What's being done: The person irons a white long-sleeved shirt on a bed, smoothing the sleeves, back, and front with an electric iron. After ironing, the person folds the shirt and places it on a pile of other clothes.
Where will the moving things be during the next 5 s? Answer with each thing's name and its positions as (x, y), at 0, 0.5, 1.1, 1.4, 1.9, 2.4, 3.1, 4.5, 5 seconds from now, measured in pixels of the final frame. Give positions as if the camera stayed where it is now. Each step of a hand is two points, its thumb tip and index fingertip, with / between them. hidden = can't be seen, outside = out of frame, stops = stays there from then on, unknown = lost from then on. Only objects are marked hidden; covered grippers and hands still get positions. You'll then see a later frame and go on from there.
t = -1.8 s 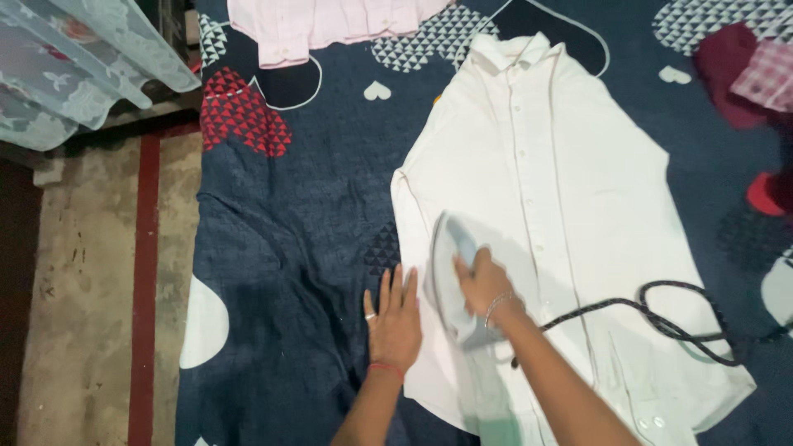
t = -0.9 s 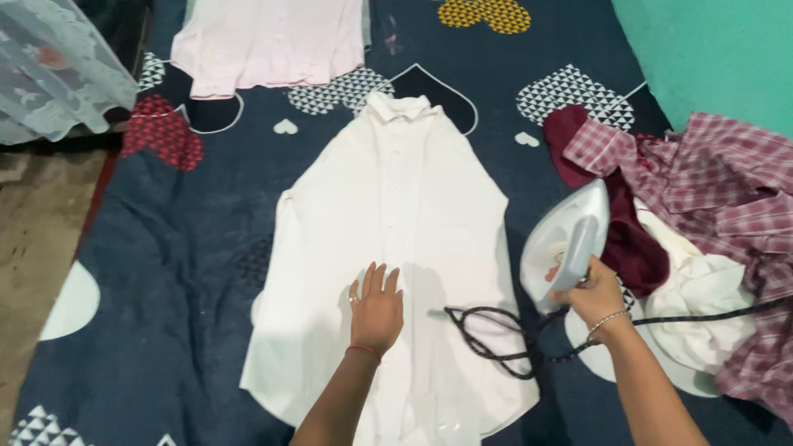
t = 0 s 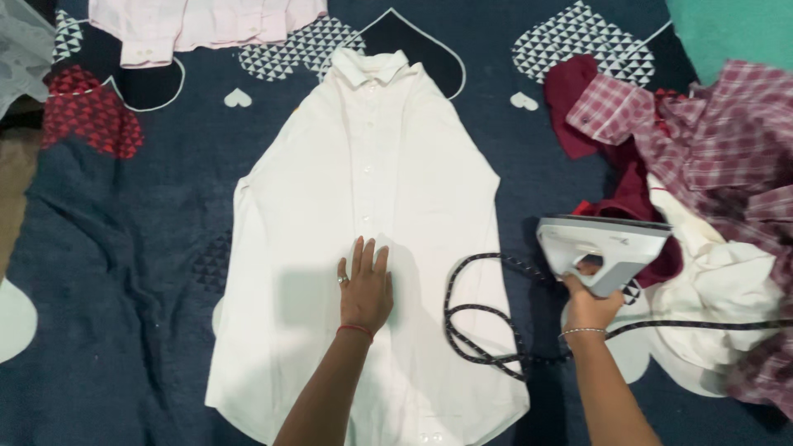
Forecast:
electric iron: (601, 251) (647, 255) (647, 255) (647, 255) (647, 255) (647, 255) (647, 255) (647, 255) hidden
white long-sleeved shirt: (368, 235) (368, 235) (404, 219) (412, 226) (387, 207) (333, 201) hidden hidden hidden
left hand: (386, 277)/(383, 249) (380, 255)/(371, 229) (368, 121)/(360, 103) (387, 107)/(378, 106) (362, 117)/(356, 73) (289, 112)/outside unknown
right hand: (566, 275)/(581, 270) (538, 273)/(594, 269) (462, 114)/(468, 93) (468, 106)/(478, 106) (432, 132)/(433, 85) (400, 103)/outside unknown

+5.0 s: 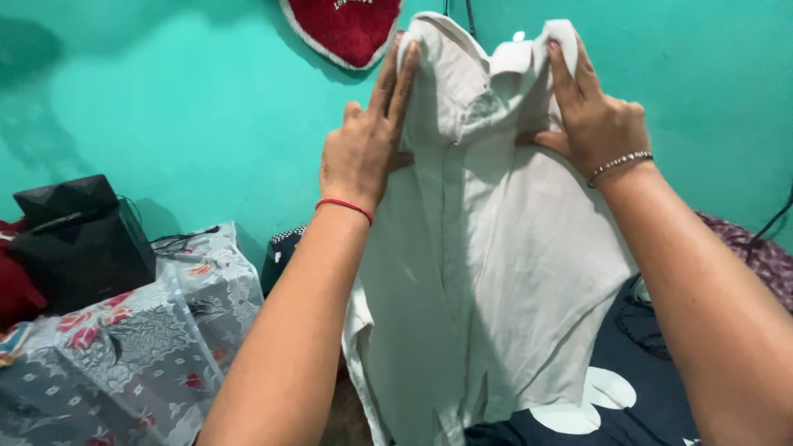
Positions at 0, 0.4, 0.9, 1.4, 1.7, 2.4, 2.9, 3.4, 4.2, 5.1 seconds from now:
white long-sleeved shirt: (477, 273) (433, 295) (412, 223) (384, 215) (388, 239) (373, 271) (358, 287) (360, 280) (393, 299) (393, 299)
left hand: (359, 130)/(410, 48) (340, 127)/(388, 61) (369, 125)/(384, 57) (336, 178)/(341, 138) (352, 226)/(343, 189) (346, 257)/(339, 234) (331, 246)/(329, 247) (335, 241)/(332, 238) (376, 264)/(376, 256) (420, 261)/(422, 259)
right hand: (527, 146)/(559, 41) (514, 165)/(539, 63) (483, 132)/(491, 53) (413, 170)/(418, 127) (398, 211)/(398, 178) (380, 247)/(384, 228) (371, 248)/(374, 244) (362, 241)/(367, 234) (415, 275)/(428, 267) (409, 280)/(425, 268)

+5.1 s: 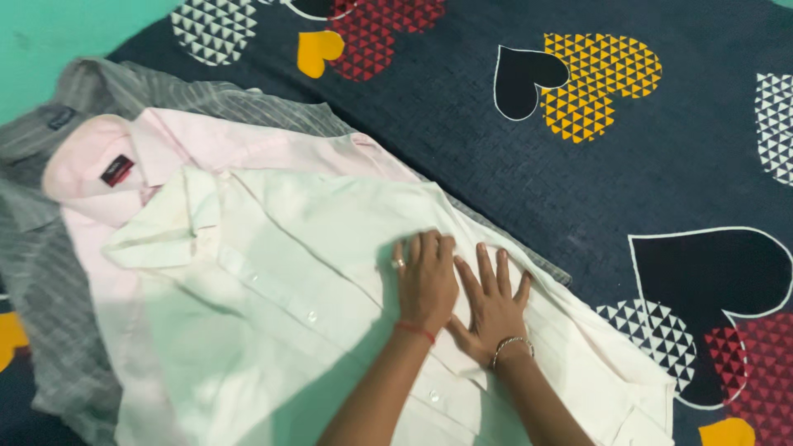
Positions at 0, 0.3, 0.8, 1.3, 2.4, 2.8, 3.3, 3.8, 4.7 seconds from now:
left hand: (449, 257)/(449, 243) (442, 393)/(428, 368) outside outside unknown
right hand: (440, 317)/(459, 258) (566, 354)/(554, 304) outside/(586, 401) outside unknown

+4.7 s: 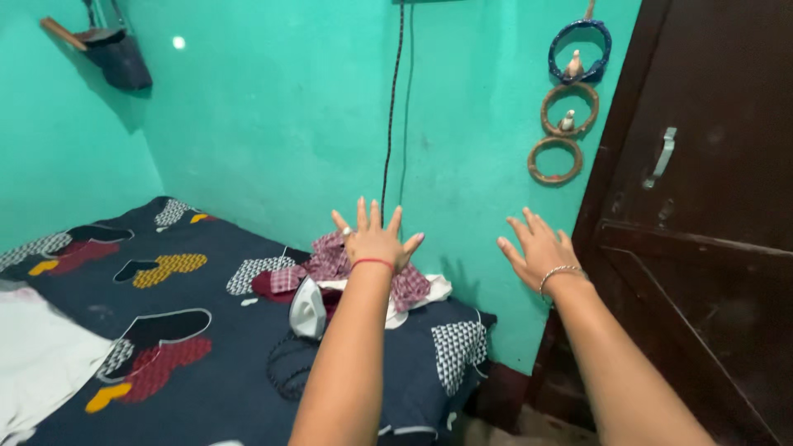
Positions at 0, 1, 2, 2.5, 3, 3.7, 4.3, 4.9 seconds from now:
maroon plaid shirt: (341, 263) (393, 228) (369, 205) (279, 200) (255, 226) (278, 262) (271, 240) (255, 258)
left hand: (421, 236)/(397, 205) (378, 248)/(367, 233) (359, 211)/(355, 221) (276, 199)/(264, 193) (231, 197)/(216, 219) (136, 129)/(121, 120) (292, 219)/(245, 208) (192, 197)/(200, 175)
right hand: (501, 242)/(513, 217) (379, 250)/(392, 230) (382, 215)/(391, 196) (298, 214)/(312, 179) (282, 210)/(286, 194) (283, 208)/(283, 204) (261, 140)/(255, 149) (283, 170)/(283, 179)

